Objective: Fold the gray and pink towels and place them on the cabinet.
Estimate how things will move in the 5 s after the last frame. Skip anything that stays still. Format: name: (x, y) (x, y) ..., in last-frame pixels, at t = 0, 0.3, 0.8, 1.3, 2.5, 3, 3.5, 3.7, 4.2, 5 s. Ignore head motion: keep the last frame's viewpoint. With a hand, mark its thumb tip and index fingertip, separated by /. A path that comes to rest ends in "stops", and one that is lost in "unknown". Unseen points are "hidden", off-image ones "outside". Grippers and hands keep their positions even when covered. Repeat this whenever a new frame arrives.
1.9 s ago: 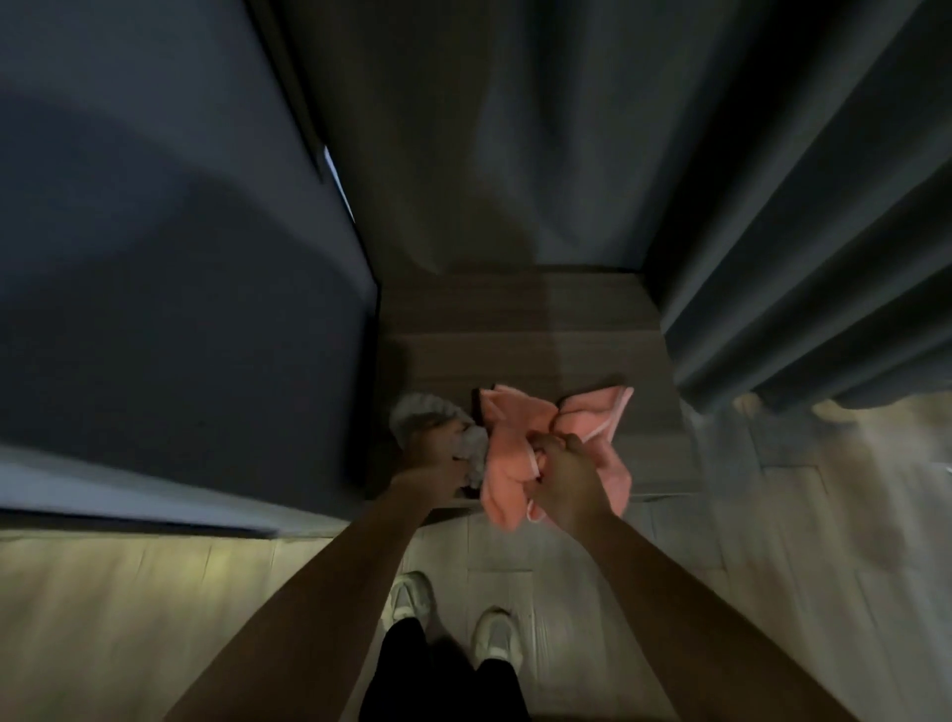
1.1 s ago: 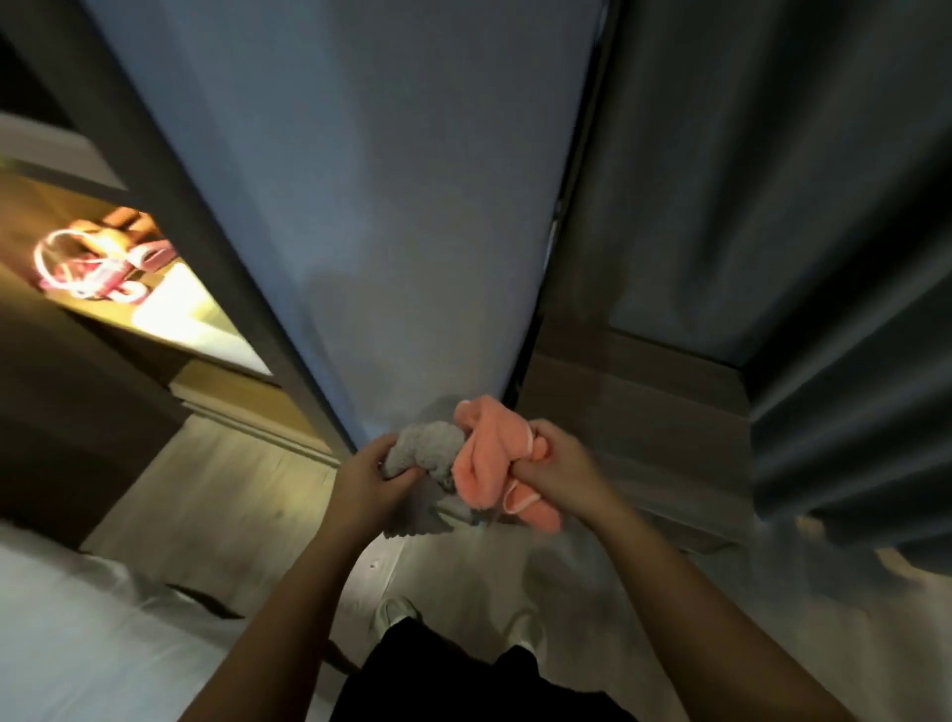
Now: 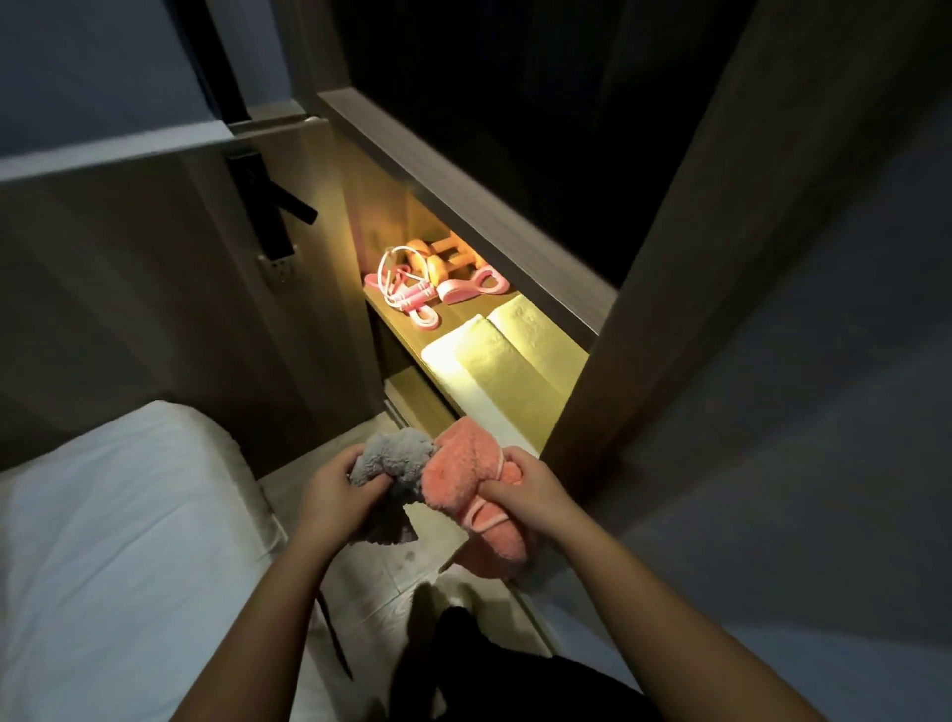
gray textured towel: (394, 472) (361, 382) (364, 313) (378, 351) (301, 408) (303, 410) (320, 415) (330, 420) (343, 418) (351, 409)
pink towel: (473, 488) (430, 374) (398, 319) (375, 354) (200, 508) (190, 519) (188, 516) (199, 517) (244, 497) (244, 497)
left hand: (388, 476)/(382, 446) (355, 387)/(347, 365) (357, 311)/(361, 299) (376, 346)/(384, 335) (298, 398)/(311, 386) (299, 399)/(314, 386) (316, 404)/(332, 391) (326, 412)/(342, 399) (347, 409)/(359, 405) (331, 400)/(365, 374)
right hand: (479, 485)/(483, 463) (438, 388)/(442, 374) (415, 338)/(426, 333) (399, 359)/(412, 360) (236, 497)/(264, 494) (266, 513)/(275, 518) (274, 509)/(270, 495) (282, 510)/(274, 509) (359, 421)/(353, 415) (412, 408)/(406, 412)

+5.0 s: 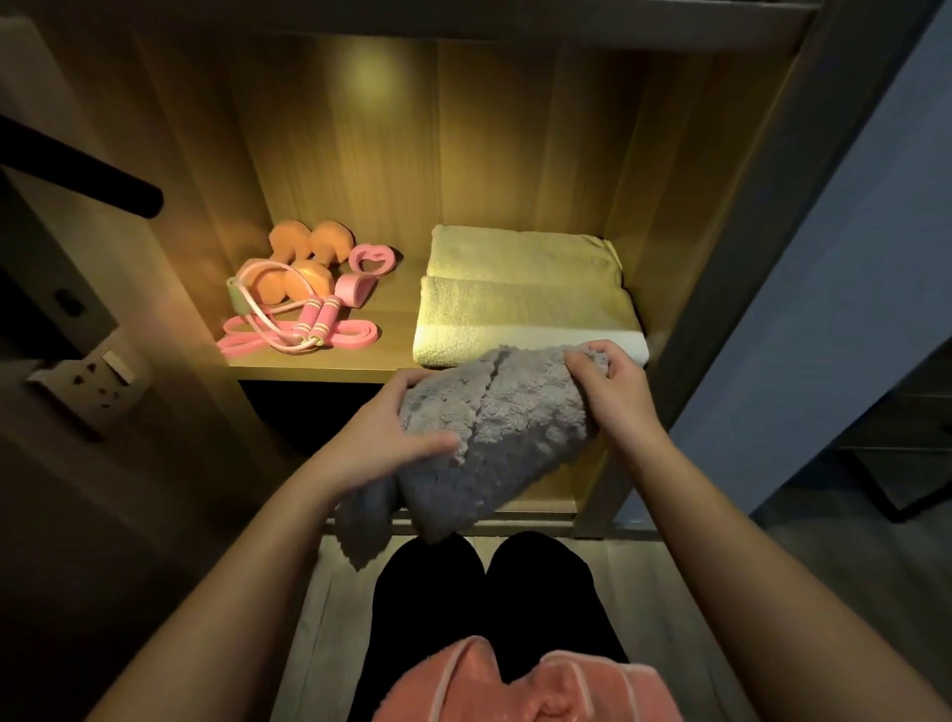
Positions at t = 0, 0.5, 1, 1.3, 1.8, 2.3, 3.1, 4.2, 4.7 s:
gray textured towel: (483, 435) (473, 449) (479, 412) (494, 456) (501, 335) (504, 344) (504, 345) (504, 358) (508, 337)
left hand: (466, 437)/(445, 383) (413, 403)/(425, 412) (335, 328)/(356, 342) (359, 326)/(375, 355) (408, 277)/(411, 296) (423, 278)/(412, 266) (447, 317)/(429, 293) (427, 410)/(420, 423) (398, 387)/(421, 368)
right hand: (567, 349)/(567, 359) (563, 364)/(556, 368) (624, 324)/(613, 361) (630, 327)/(629, 368) (595, 275)/(584, 298) (577, 281)/(585, 277) (572, 323)/(582, 305) (573, 417)/(575, 419) (612, 387)/(589, 367)

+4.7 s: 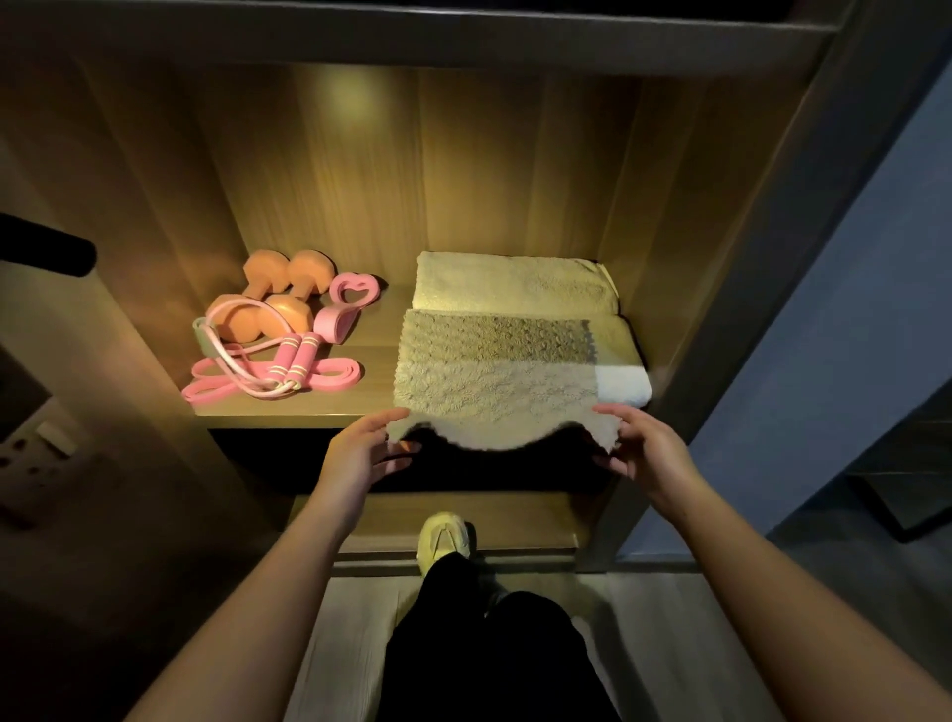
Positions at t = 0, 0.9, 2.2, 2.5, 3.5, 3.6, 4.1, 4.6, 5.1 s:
gray textured towel: (501, 380) (497, 358) (503, 384) (480, 440) (503, 434) (505, 412) (502, 355) stops
left hand: (382, 438)/(407, 417) (409, 322)/(408, 335) (376, 344)/(386, 330) (319, 380)/(333, 380) (365, 378)/(380, 401) (382, 363)/(391, 381) (412, 309)/(403, 323) (499, 347)/(493, 315) (450, 347)/(428, 317)
right hand: (616, 432)/(590, 411) (579, 326)/(584, 342) (586, 374)/(579, 363) (607, 398)/(587, 401) (595, 375)/(582, 390) (594, 364)/(584, 383) (578, 308)/(582, 327) (513, 347)/(513, 313) (572, 357)/(584, 332)

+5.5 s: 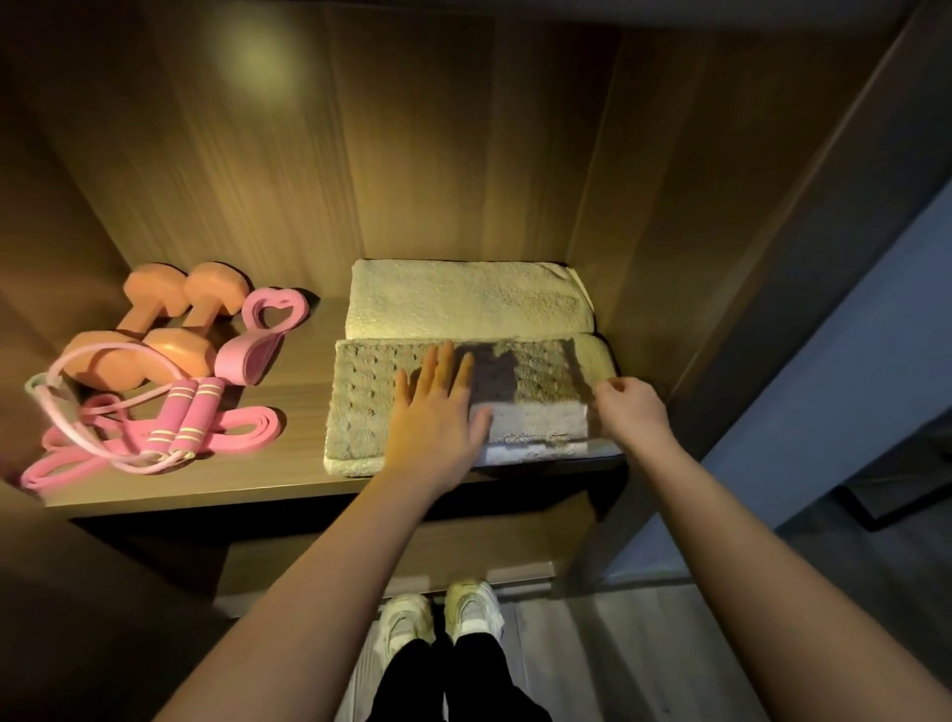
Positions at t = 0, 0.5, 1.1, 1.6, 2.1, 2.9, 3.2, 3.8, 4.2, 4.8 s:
gray textured towel: (464, 396) (459, 395) (445, 396) (436, 388) (391, 384) (392, 387) (390, 373) (409, 664) outside outside
left hand: (489, 400)/(465, 348) (489, 410)/(470, 364) (463, 371)/(474, 365) (428, 362)/(441, 370) (346, 378)/(347, 345) (369, 406)/(343, 417) (358, 386)/(357, 363) (384, 641)/(393, 622) outside outside
right hand: (598, 382)/(592, 394) (566, 390)/(574, 403) (552, 354)/(527, 360) (511, 348)/(475, 351) (431, 426)/(418, 365) (432, 437)/(427, 376) (423, 437)/(445, 359) (437, 649)/(427, 610) (485, 685)/(462, 661) (534, 639)/(503, 637)

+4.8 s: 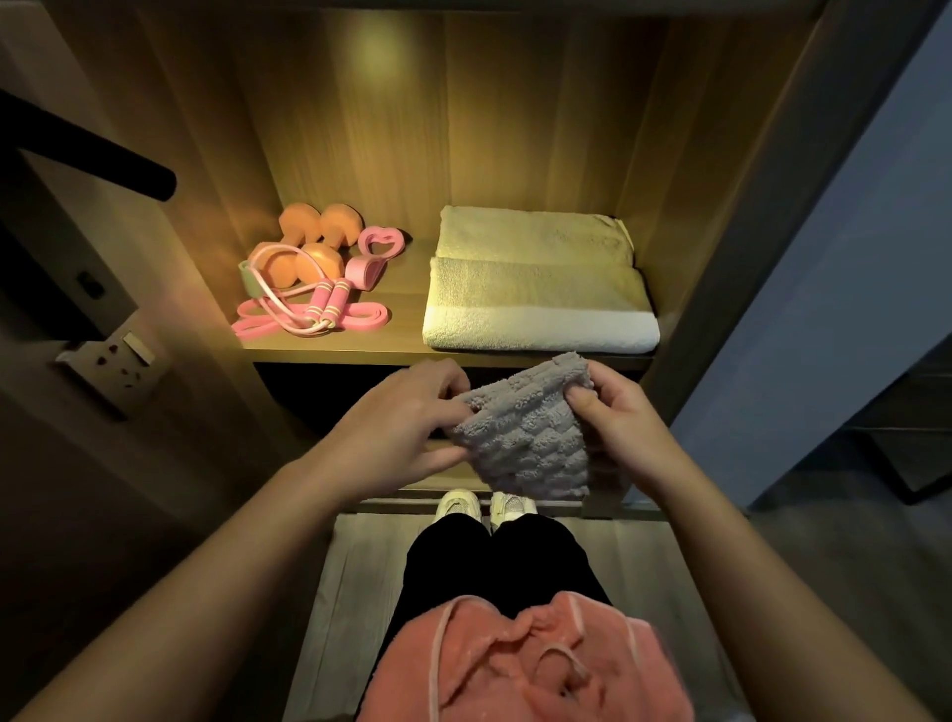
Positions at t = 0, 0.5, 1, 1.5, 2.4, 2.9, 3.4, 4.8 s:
gray textured towel: (528, 427) (544, 454) (549, 467) (544, 456) (505, 399) (498, 416) stops
left hand: (477, 451)/(476, 436) (515, 461)/(508, 459) (484, 476)/(527, 445) (474, 461)/(514, 452) (446, 361)/(452, 399) (465, 356)/(467, 361) (453, 351)/(457, 357) (445, 392)/(447, 420)
right hand: (562, 386)/(544, 379) (544, 373)/(529, 375) (536, 389)/(519, 387) (515, 379)/(516, 388) (566, 346)/(565, 374) (548, 353)/(548, 378) (545, 357)/(532, 375) (541, 377)/(539, 415)

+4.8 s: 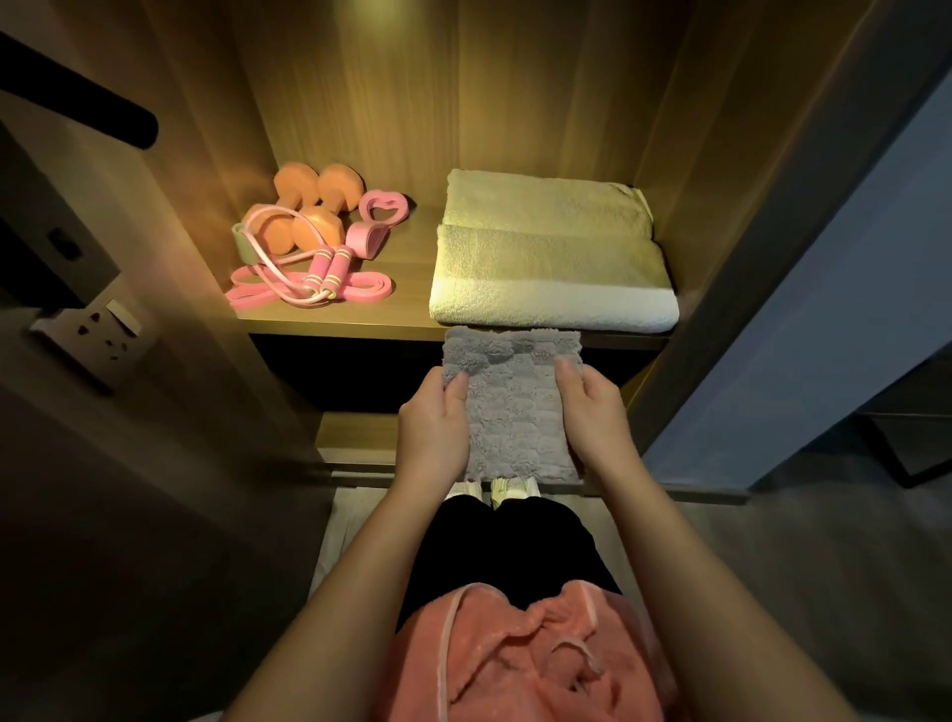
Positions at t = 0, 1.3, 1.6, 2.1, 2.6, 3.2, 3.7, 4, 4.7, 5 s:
gray textured towel: (512, 405) (500, 186) (500, 182) (501, 192) stops
pink towel: (524, 657) (524, 657) (524, 657) (524, 657) (524, 657) (524, 657) outside (531, 715) (516, 625) (509, 586)
left hand: (457, 371)/(459, 401) (468, 187)/(454, 179) (488, 184)/(481, 156) (483, 199)/(465, 173) (488, 285)/(472, 234) (484, 564)/(471, 507) (444, 541)/(445, 553) (422, 548)/(441, 551) (365, 386)/(397, 392) (313, 366)/(340, 369)
right hand: (559, 357)/(556, 397) (523, 199)/(539, 185) (512, 186)/(515, 158) (529, 202)/(536, 181) (532, 277)/(544, 240) (552, 557)/(555, 504) (564, 586)/(568, 605) (535, 582)/(547, 584) (574, 513)/(590, 520) (613, 438)/(606, 446)

